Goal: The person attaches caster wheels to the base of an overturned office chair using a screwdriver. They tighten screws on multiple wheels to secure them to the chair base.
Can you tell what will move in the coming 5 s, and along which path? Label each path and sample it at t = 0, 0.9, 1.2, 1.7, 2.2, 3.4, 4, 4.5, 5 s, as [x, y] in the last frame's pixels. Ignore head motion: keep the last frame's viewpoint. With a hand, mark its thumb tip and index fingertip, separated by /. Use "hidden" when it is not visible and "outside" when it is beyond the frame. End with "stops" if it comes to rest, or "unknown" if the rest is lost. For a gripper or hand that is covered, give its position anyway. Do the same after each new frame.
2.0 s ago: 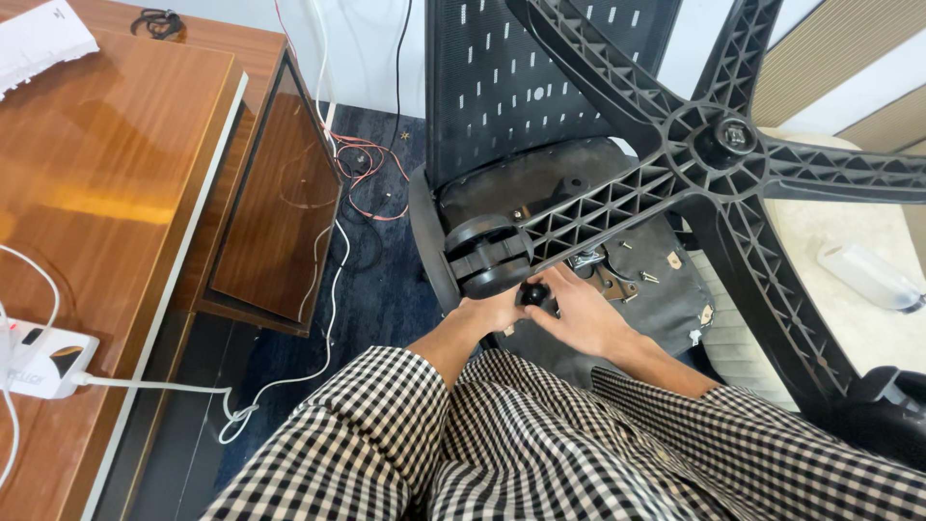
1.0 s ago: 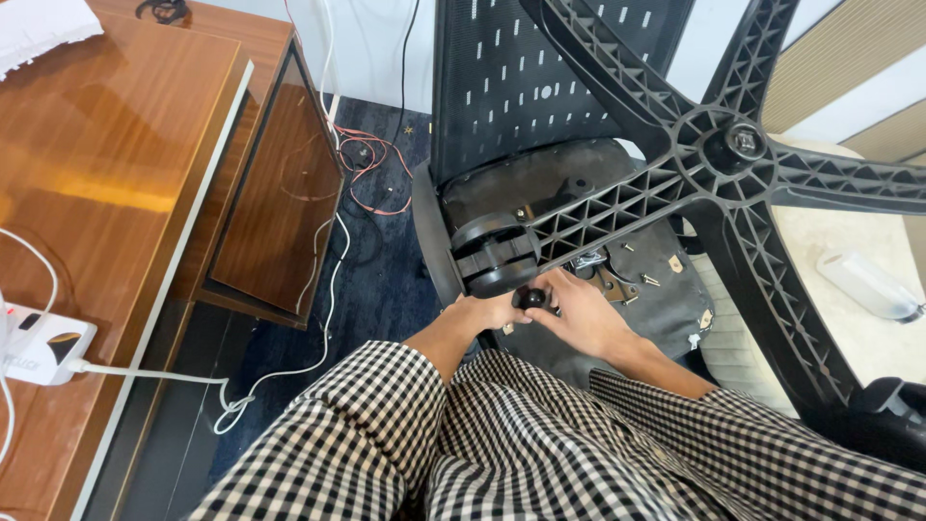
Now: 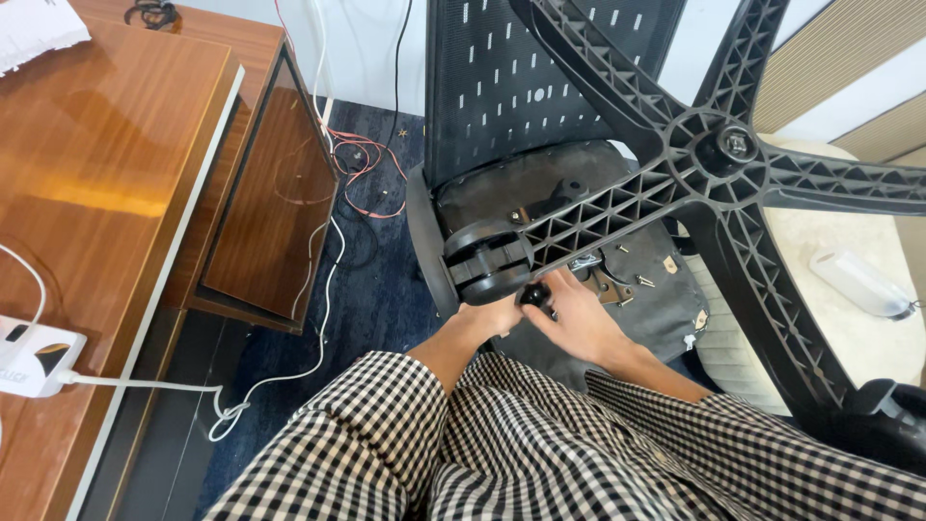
left hand: [527, 303]/[533, 282] [532, 320]/[525, 293] [532, 325]/[529, 290] [531, 320]/[526, 286] [520, 303]/[515, 291] [531, 309]/[526, 277] [534, 313]/[532, 284] [524, 308]/[533, 282] [530, 287]/[532, 265]
right hand: [529, 311]/[535, 282] [531, 314]/[550, 293] [533, 309]/[542, 288] [525, 306]/[538, 285] [530, 292]/[543, 287] [525, 302]/[530, 276] [526, 301]/[535, 278] [530, 300]/[536, 296] [518, 301]/[517, 286]

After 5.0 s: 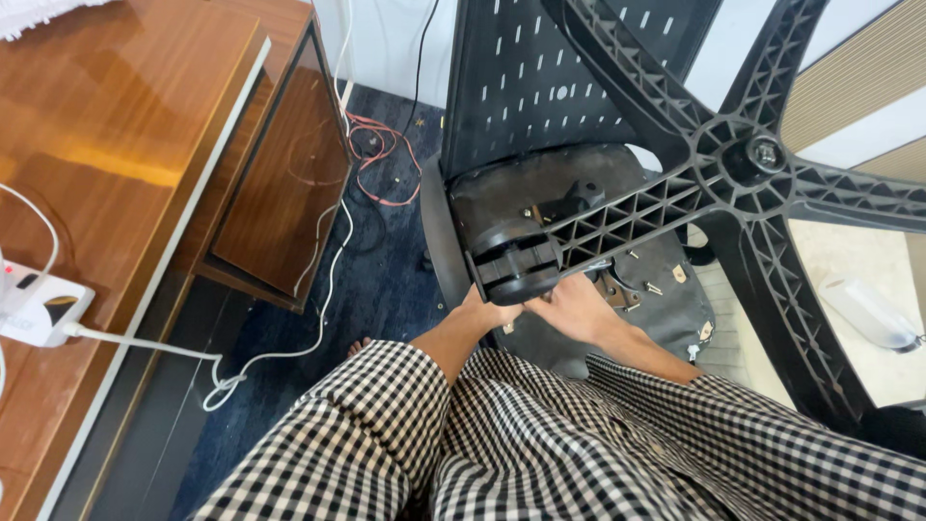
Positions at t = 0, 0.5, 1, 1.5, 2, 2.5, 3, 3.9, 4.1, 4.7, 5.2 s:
left hand: [538, 289]/[541, 267] [519, 309]/[526, 291] [522, 273]/[531, 259] [507, 261]/[530, 253] [520, 252]/[549, 252] [523, 258]/[546, 254] [521, 260]/[542, 251] [528, 319]/[533, 285] [536, 318]/[536, 286] [546, 319]/[542, 279] [531, 299]/[541, 284]
right hand: [526, 302]/[526, 286] [543, 302]/[548, 275] [539, 297]/[542, 269] [539, 305]/[537, 280] [537, 303]/[530, 263] [550, 297]/[551, 280] [547, 297]/[549, 273] [547, 313]/[575, 309] [539, 312]/[563, 304] [537, 298]/[557, 288] [542, 307]/[546, 287]

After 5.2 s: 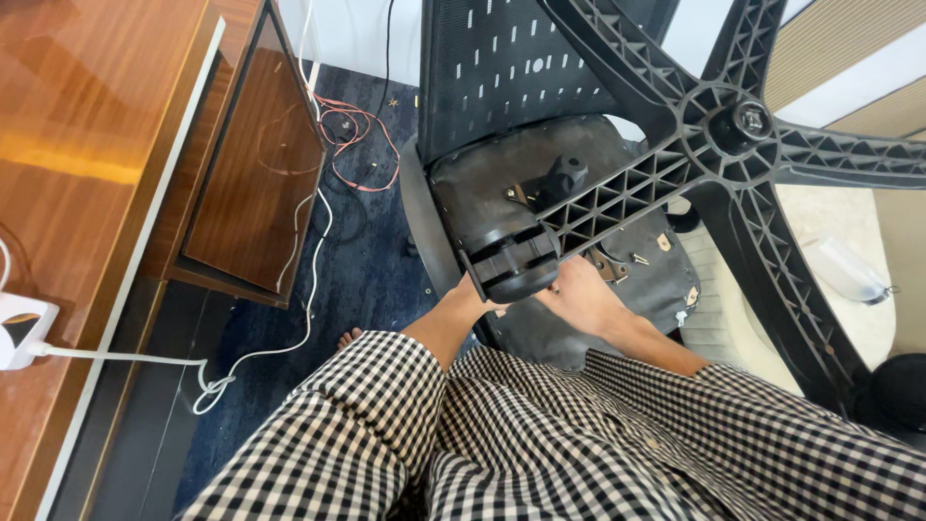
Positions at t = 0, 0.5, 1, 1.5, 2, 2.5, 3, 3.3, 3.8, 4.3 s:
left hand: [520, 278]/[529, 262] [515, 243]/[532, 240] [515, 249]/[532, 247] [526, 259]/[541, 256] [533, 268]/[543, 261] [533, 268]/[540, 260] [530, 263]/[536, 253] [530, 267]/[535, 254] [539, 270]/[544, 260] [532, 275]/[539, 253]
right hand: [533, 287]/[535, 266] [538, 284]/[533, 256] [552, 278]/[549, 256] [541, 278]/[546, 254] [545, 279]/[545, 256] [550, 280]/[554, 271] [546, 279]/[551, 269] [537, 281]/[541, 248] [534, 281]/[545, 255] [539, 284]/[542, 260]

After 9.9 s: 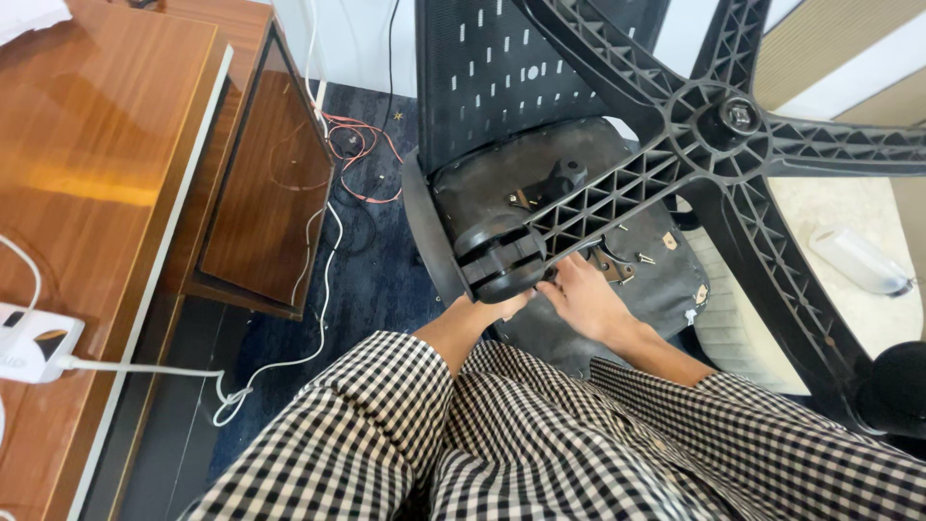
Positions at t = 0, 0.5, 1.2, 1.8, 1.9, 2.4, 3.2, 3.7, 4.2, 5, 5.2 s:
black-handled screwdriver: [550, 274] [550, 274] [550, 275] [549, 276] [548, 273] [545, 274] [548, 289] [532, 282] [530, 275] hidden hidden
left hand: [534, 284]/[546, 256] [533, 287]/[540, 266] [540, 282]/[549, 250] [546, 281]/[549, 249] [542, 283]/[544, 253] [544, 286]/[544, 261] [536, 305]/[535, 271] [528, 302]/[520, 280] [528, 293]/[521, 272] [532, 300]/[529, 266] [535, 298]/[535, 266]
right hand: [541, 286]/[546, 260] [542, 286]/[545, 266] [539, 282]/[538, 270] [532, 285]/[537, 267] [536, 282]/[544, 266] [541, 290]/[547, 258] [540, 305]/[552, 278] [537, 298]/[527, 271] [535, 293]/[529, 265] [533, 295]/[556, 299] [532, 291]/[549, 286]

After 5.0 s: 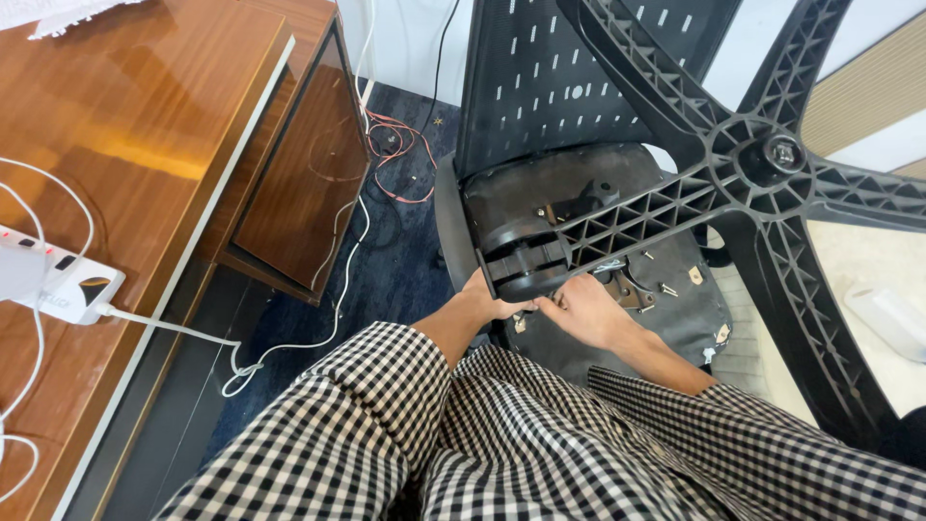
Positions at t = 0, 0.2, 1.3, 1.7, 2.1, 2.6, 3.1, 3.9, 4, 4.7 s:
left hand: [539, 309]/[540, 276] [542, 309]/[546, 277] [547, 290]/[553, 259] [544, 291]/[552, 269] [541, 287]/[549, 274] [538, 301]/[535, 289] [539, 305]/[542, 282] [535, 296]/[536, 288] [534, 306]/[528, 300] [532, 286]/[545, 281]
right hand: [540, 304]/[562, 311] [539, 300]/[557, 298] [544, 294]/[543, 287] [549, 298]/[551, 288] [543, 294]/[545, 273] [542, 296]/[546, 270] [547, 297]/[549, 277] [548, 296]/[549, 267] [545, 294]/[553, 269] [550, 296]/[553, 273]

